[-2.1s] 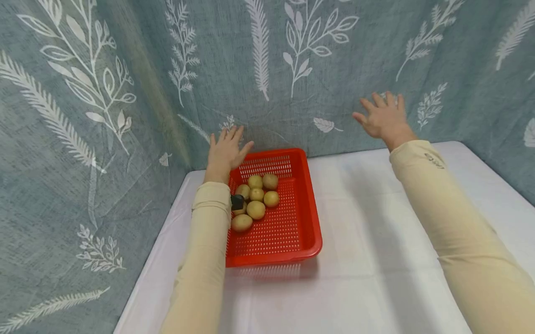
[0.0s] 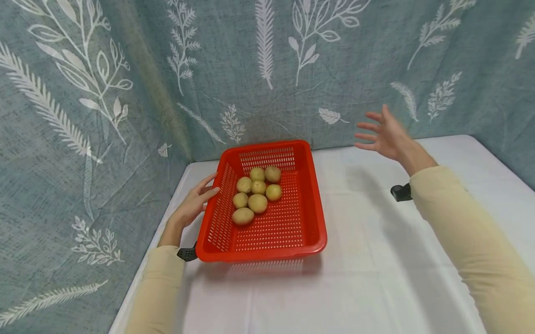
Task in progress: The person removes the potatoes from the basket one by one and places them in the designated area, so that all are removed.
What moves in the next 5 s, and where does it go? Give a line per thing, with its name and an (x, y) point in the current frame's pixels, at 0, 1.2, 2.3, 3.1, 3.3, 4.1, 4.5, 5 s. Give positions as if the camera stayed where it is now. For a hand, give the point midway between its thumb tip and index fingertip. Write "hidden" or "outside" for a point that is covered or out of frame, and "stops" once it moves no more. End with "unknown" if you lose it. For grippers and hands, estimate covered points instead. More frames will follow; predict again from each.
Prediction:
right hand: (360, 110) (310, 107) (267, 133) (276, 144) (278, 146) (266, 162) (263, 167) (263, 168)

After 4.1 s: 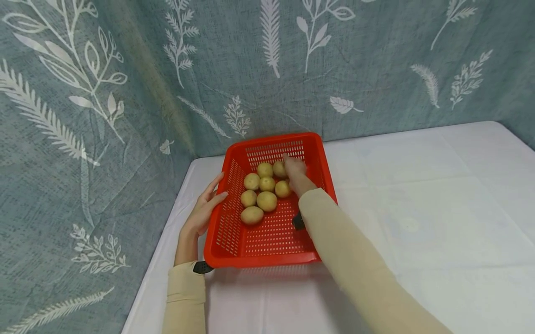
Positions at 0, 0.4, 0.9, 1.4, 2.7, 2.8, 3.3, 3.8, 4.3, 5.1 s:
brownish round potato: (280, 169) (280, 168) (280, 168) (283, 167) (271, 143) (272, 141) (294, 126) (328, 120) (347, 133) (357, 164)
right hand: (273, 157) (270, 162) (270, 163) (273, 162) (262, 136) (263, 134) (283, 119) (315, 114) (335, 128) (344, 158)

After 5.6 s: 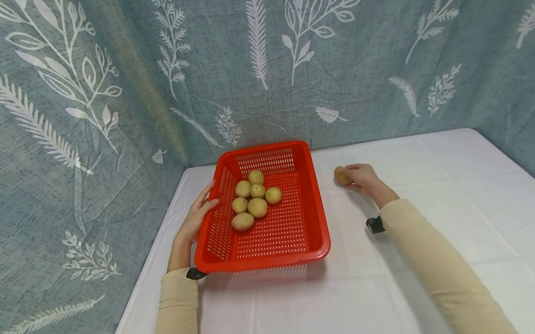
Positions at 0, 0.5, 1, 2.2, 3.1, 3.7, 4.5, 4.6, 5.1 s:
right hand: (331, 169) (337, 165) (346, 164) (365, 138) (339, 97) (300, 107) (267, 134) (263, 138) (255, 152)

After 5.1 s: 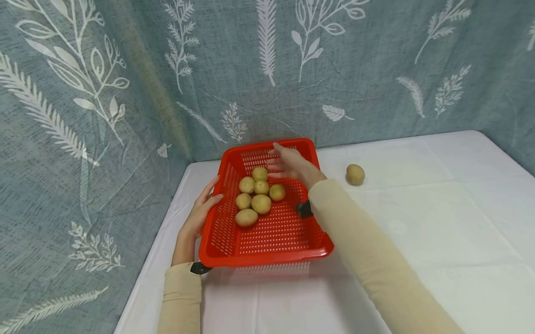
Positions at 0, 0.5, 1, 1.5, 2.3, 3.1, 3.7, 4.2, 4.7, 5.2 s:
small yellow potato: (278, 192) (278, 192) (278, 192) (278, 192) (277, 191) (272, 168) (280, 148) (296, 135) (318, 126) (341, 128)
right hand: (260, 149) (254, 151) (255, 158) (263, 173) (264, 186) (258, 162) (269, 142) (284, 130) (305, 121) (327, 122)

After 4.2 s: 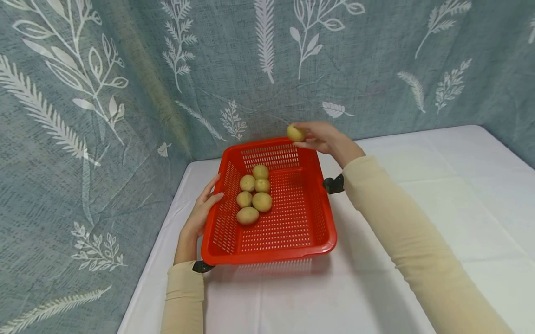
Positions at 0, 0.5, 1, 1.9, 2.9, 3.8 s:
small yellow potato: (296, 133) (318, 124) (341, 125) (377, 147) (374, 167) (373, 168)
right hand: (284, 127) (304, 119) (326, 119) (359, 142) (357, 161) (360, 160)

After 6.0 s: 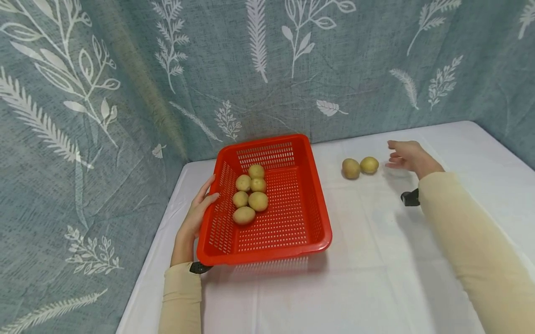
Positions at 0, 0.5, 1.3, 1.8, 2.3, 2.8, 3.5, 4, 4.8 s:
right hand: (376, 146) (371, 128) (341, 116) (310, 117) (284, 122) (264, 133) (250, 146) (250, 156) (244, 176)

